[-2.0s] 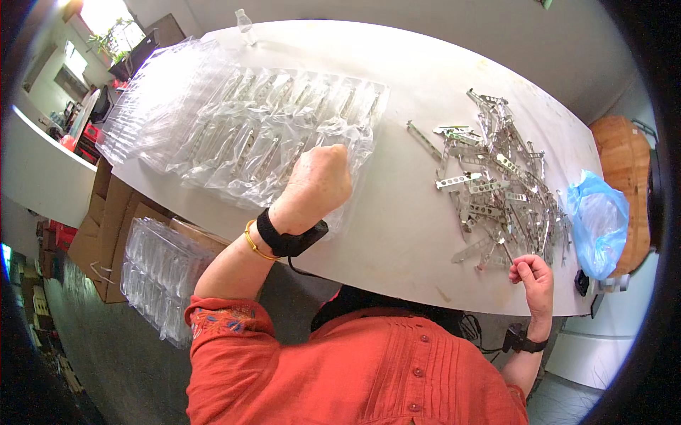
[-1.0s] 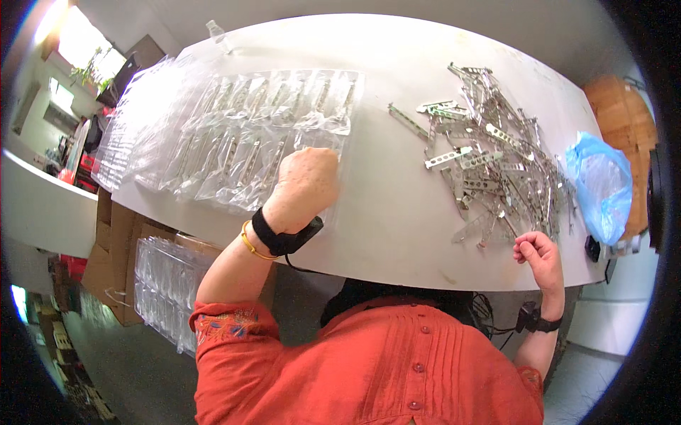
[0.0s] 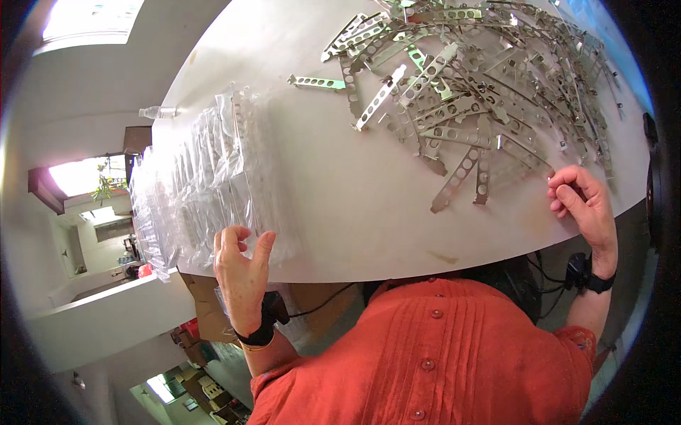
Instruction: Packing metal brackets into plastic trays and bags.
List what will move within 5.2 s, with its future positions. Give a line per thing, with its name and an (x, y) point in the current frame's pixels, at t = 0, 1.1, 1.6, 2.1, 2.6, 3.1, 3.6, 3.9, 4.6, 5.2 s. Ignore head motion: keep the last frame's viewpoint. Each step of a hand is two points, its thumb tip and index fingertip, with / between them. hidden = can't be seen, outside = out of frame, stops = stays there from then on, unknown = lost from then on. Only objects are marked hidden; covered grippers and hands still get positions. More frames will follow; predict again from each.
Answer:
empty clear plastic tray: (149, 212) (149, 212) (149, 212) (149, 212) (152, 214) (153, 223) (154, 230) (145, 235) (115, 201) (121, 181)
left hand: (268, 234)/(246, 238) (189, 256)/(192, 252) (178, 264)/(178, 262) (172, 268)/(175, 274) (167, 260)/(167, 262) (169, 268)/(177, 264) (168, 268)/(174, 263) (166, 274)/(170, 269) (158, 291)/(161, 278) (155, 294)/(156, 278)
right hand: (560, 187)/(554, 185) (572, 150)/(567, 151) (575, 128)/(572, 130) (570, 116)/(564, 118) (575, 133)/(572, 132) (573, 131)/(569, 129) (571, 123)/(569, 113) (570, 130)/(567, 122) (570, 134)/(565, 136) (573, 131)/(569, 129)

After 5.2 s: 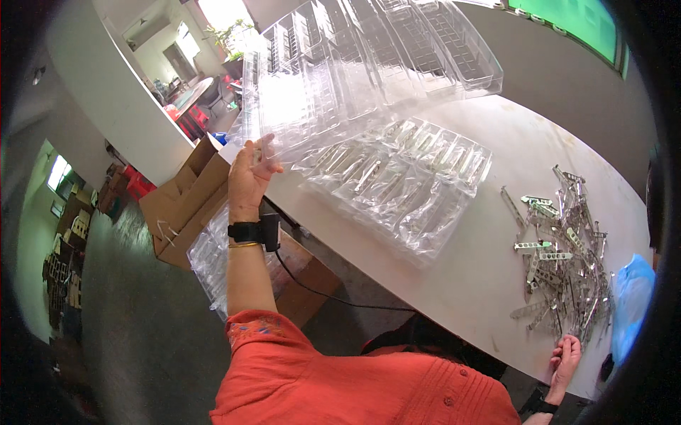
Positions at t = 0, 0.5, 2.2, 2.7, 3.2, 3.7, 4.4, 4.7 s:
empty clear plastic tray: (362, 66) (394, 136) (404, 165) (406, 167) (403, 168) (402, 168) (412, 161) (414, 164)
left hand: (244, 143)/(263, 137) (283, 148)/(301, 150) (307, 159)/(304, 158) (308, 157)/(306, 161) (289, 176)/(291, 176) (392, 220)/(397, 202) (386, 193)/(385, 185) (375, 196)/(375, 187)

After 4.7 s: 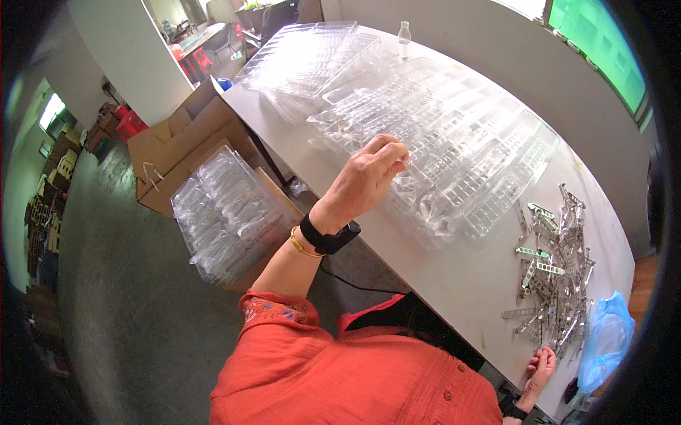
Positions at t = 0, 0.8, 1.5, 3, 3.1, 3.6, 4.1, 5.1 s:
empty clear plastic tray: (447, 143) (425, 148) (428, 144) (422, 146) stops
left hand: (404, 166)/(407, 157) (375, 177)/(380, 169) (368, 175)/(373, 168) (372, 181)/(382, 165) (373, 183)/(384, 163) (367, 186)/(361, 157) (374, 193)/(354, 164) (393, 203)/(372, 169)

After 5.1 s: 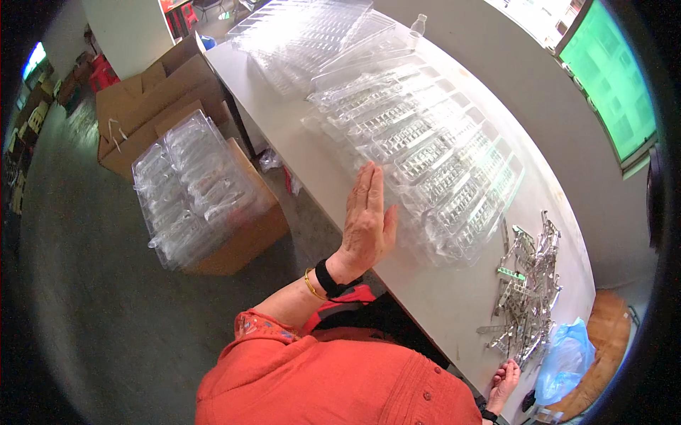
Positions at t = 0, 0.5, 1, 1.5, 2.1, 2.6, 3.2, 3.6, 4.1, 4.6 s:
right hand: (514, 362)/(512, 361) (512, 363)/(510, 362) (509, 364)/(508, 362) (509, 364)/(508, 362) (509, 364)/(508, 361) (507, 364)/(506, 360) (505, 365)/(503, 361) (501, 367)/(502, 362) (475, 376)/(493, 360) (470, 379)/(492, 360)

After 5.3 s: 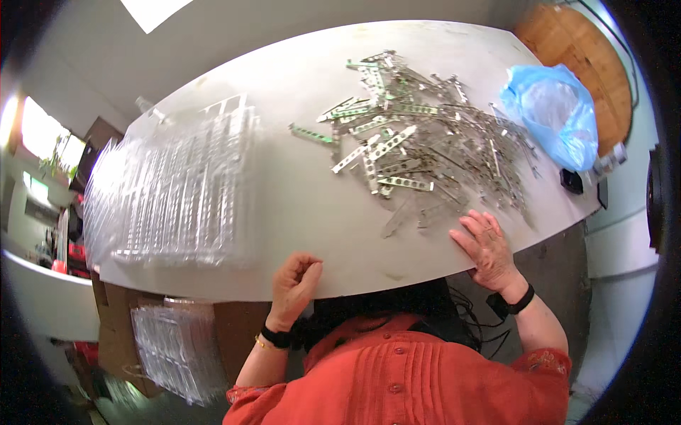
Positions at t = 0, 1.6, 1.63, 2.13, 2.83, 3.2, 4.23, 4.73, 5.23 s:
pile of metal brackets: (426, 136) (426, 136) (426, 136) (419, 131) (418, 141) (425, 142) (418, 140) (404, 138) (402, 142)
left hand: (317, 266)/(318, 264) (314, 257)/(317, 256) (315, 258)/(318, 256) (332, 270)/(333, 269) (321, 272)/(323, 268) (319, 268)/(319, 265) (318, 268)/(318, 265) (321, 268)/(322, 265) (384, 279)/(388, 246)
right hand: (477, 258)/(456, 232) (454, 270)/(453, 222) (453, 264)/(454, 214) (410, 208)/(414, 165) (423, 234)/(418, 207) (516, 210)/(528, 191) (503, 156)/(522, 139) (462, 170)/(466, 138) (450, 244)/(448, 206)

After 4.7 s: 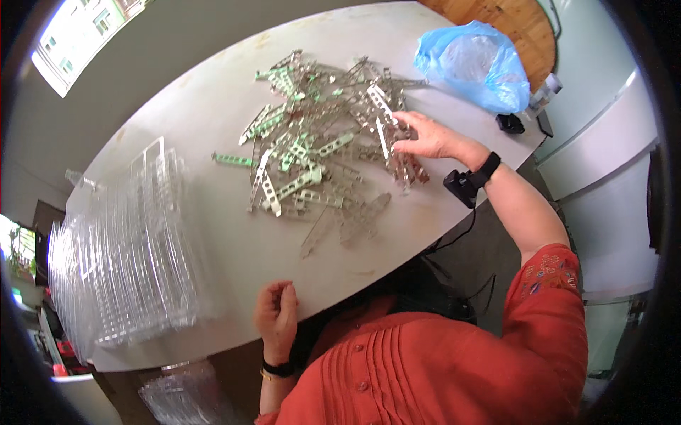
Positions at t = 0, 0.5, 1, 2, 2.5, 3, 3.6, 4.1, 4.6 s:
perforated metal bracket: hidden hidden (348, 201) (367, 201) (363, 234) (357, 260) (354, 250) stops
pile of metal brackets: (330, 133) (328, 140) (320, 150) stops
left hand: (289, 289)/(289, 285) (354, 279)/(346, 247) (360, 261)/(334, 227) (361, 269)/(335, 232) (339, 265)/(320, 237) (321, 265)/(324, 259) (321, 267)/(321, 254) (317, 267)/(318, 251) (315, 266)/(316, 251)
right hand: (397, 148)/(393, 115) (407, 223)/(394, 188) (397, 241)/(375, 207) (405, 197)/(400, 190) (402, 216)/(396, 223) (392, 231)/(381, 244) (388, 240)/(379, 231) (387, 236)/(378, 225) unknown

